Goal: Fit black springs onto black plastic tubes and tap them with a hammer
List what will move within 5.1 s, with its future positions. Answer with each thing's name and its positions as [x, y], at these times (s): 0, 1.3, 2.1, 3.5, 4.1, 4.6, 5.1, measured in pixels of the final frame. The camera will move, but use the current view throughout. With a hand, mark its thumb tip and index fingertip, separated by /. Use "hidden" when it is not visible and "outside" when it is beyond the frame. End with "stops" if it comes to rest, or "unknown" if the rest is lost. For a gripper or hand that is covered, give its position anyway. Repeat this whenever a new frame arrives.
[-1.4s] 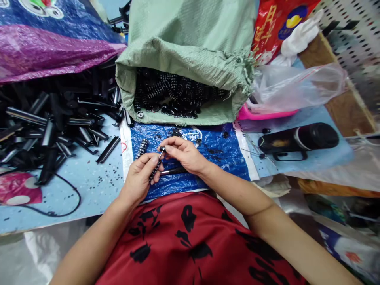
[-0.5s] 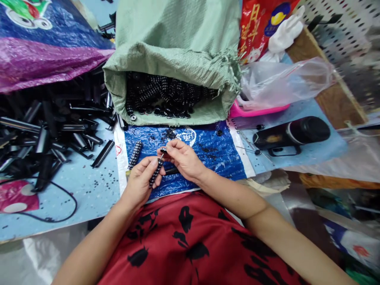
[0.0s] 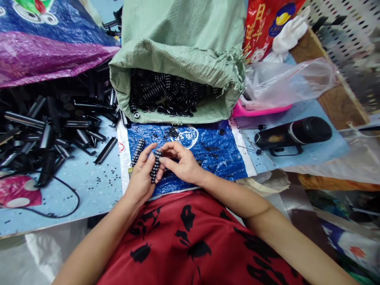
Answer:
black ribbed spring: [156, 166] [161, 170] [157, 169] [144, 143] stops
black ribbed spring: hidden hidden hidden hidden hidden [175, 131] [179, 159]
left hand: [158, 153]/[158, 148] [166, 159]/[166, 162] [161, 157]/[161, 163] [138, 158]/[140, 153] [149, 161]/[151, 160] [139, 141]/[143, 141] [177, 164]/[180, 157]
right hand: [161, 160]/[161, 152] [170, 148]/[170, 150] [160, 171]/[159, 154] [183, 95]/[185, 101] [191, 105]/[189, 108] [185, 137]/[185, 140] [185, 158]/[185, 162]

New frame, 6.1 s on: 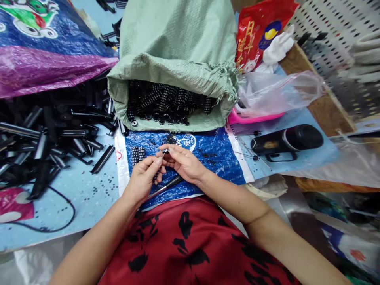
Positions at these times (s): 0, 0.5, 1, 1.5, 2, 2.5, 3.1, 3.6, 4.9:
black ribbed spring: [157, 170] [152, 171] [158, 171] [156, 173] [150, 170] [155, 172] [158, 176] [157, 176] [149, 176]
left hand: [165, 159]/[166, 164] [154, 153]/[157, 156] [163, 155]/[165, 159] [161, 161]/[164, 164] [149, 151]/[157, 156] [161, 155]/[164, 158] [165, 162]/[166, 165] [164, 162]/[165, 165] [152, 164]/[155, 169]
right hand: [168, 149]/[161, 148] [173, 140]/[171, 134] [170, 139]/[168, 142] [166, 151]/[162, 149] [168, 127]/[165, 129] [168, 136]/[164, 135] [168, 152]/[162, 150] [167, 156]/[161, 153] [157, 154]/[154, 153]

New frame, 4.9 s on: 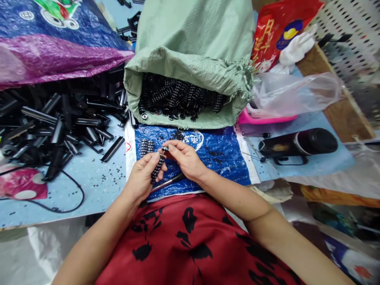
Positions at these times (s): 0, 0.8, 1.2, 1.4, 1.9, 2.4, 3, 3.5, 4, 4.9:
black ribbed spring: [158, 166] [147, 164] [131, 164] [143, 166] [151, 167] [161, 156] [158, 150] [159, 150] [168, 147] [172, 152]
black plastic tube: [113, 149] [113, 149] [113, 149] [113, 149] [113, 149] [113, 149] [113, 149] [113, 146] [120, 151] [138, 162]
left hand: [162, 154]/[163, 161] [148, 152]/[150, 146] [130, 150]/[136, 149] [145, 150]/[151, 155] [152, 152]/[156, 157] [140, 155]/[142, 152] [109, 151]/[114, 152] [114, 148]/[111, 154] unknown
right hand: [167, 146]/[163, 145] [150, 130]/[149, 128] [143, 122]/[139, 120] [151, 136]/[151, 139] [155, 152]/[154, 149] [159, 172]/[154, 142] [173, 144]/[170, 140] [153, 173]/[156, 132] [163, 175]/[168, 123] [172, 142]/[164, 134]

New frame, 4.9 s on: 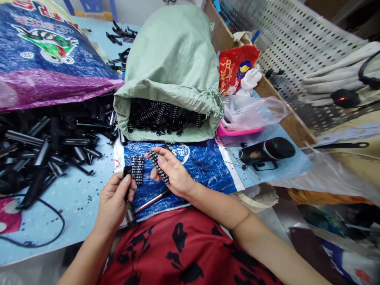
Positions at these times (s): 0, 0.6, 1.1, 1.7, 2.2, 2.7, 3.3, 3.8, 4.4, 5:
small hammer with black grip: [156, 199] [156, 199] [156, 199] [156, 199] [155, 203] [130, 192] [137, 184] [160, 187] stops
black ribbed spring: [140, 170] [140, 170] [140, 170] [140, 170] [140, 170] [140, 170] [140, 170] [140, 170] [141, 175] [147, 191]
black ribbed spring: [159, 167] [156, 174] [142, 172] [130, 206] [106, 203] [102, 206] [97, 210] hidden hidden hidden
black plastic tube: [127, 179] [116, 180] [134, 179] [126, 201] [104, 205] [100, 209] [96, 212] hidden hidden hidden
black plastic tube: hidden hidden hidden hidden hidden hidden hidden hidden [67, 182] [110, 192]
left hand: [132, 176]/[132, 179] [121, 178]/[123, 177] [147, 181]/[143, 180] [124, 197]/[130, 191] [108, 205]/[106, 201] unknown
right hand: [158, 158]/[151, 150] [146, 167]/[138, 175] [141, 188]/[136, 158] [132, 226]/[125, 192] [151, 222]/[143, 196] [130, 199]/[130, 193] [135, 196]/[134, 190] [138, 194]/[140, 160] [142, 198]/[139, 155] [138, 177]/[134, 185]

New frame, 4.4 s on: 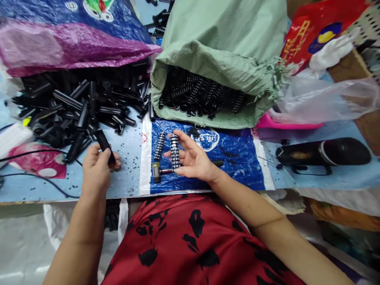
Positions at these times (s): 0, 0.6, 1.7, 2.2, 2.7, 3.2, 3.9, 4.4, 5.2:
small hammer with black grip: [183, 169] [183, 169] [183, 169] [183, 169] [161, 155] [158, 177] [184, 173] stops
black ribbed spring: [160, 146] [160, 146] [160, 146] [160, 146] [160, 146] [160, 146] [161, 145] [173, 153] [169, 153]
black ribbed spring: [175, 151] [179, 167] [164, 171] [151, 162] [132, 160] [132, 160] hidden hidden hidden
black plastic tube: [104, 146] [145, 161] [160, 170] [149, 162] [130, 162] [129, 161] hidden hidden hidden
black plastic tube: hidden hidden hidden hidden hidden hidden hidden [113, 151] [160, 156]
left hand: [114, 149]/[111, 149] [146, 162]/[142, 158] [158, 159]/[163, 158] [152, 163]/[150, 159] [139, 164]/[131, 163] [131, 170]/[121, 169] [86, 153]/[84, 154] [118, 154]/[112, 157] [177, 159]/[171, 156]
right hand: [177, 173]/[174, 130] [176, 151]/[167, 160] [163, 194]/[163, 160] [166, 190]/[164, 157] [161, 161]/[161, 161] [155, 183]/[155, 181] [157, 164]/[157, 128] [174, 136]/[163, 137] [170, 171]/[168, 133]

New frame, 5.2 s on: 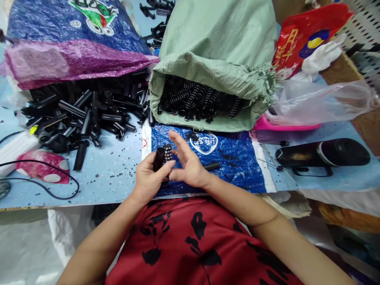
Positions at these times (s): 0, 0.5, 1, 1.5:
small hammer with black grip: [189, 173] [189, 173] [183, 175] [181, 160]
black ribbed spring: [168, 156] [164, 169] [152, 153] [150, 167]
black plastic tube: [159, 159] [160, 165] [149, 154] [149, 169]
left hand: [175, 162]/[169, 159] [160, 157]/[163, 155] [155, 159]/[152, 154] [159, 167]/[149, 165]
right hand: [168, 173]/[166, 136] [163, 190]/[164, 154] [178, 182]/[175, 170] [182, 166]/[178, 163]

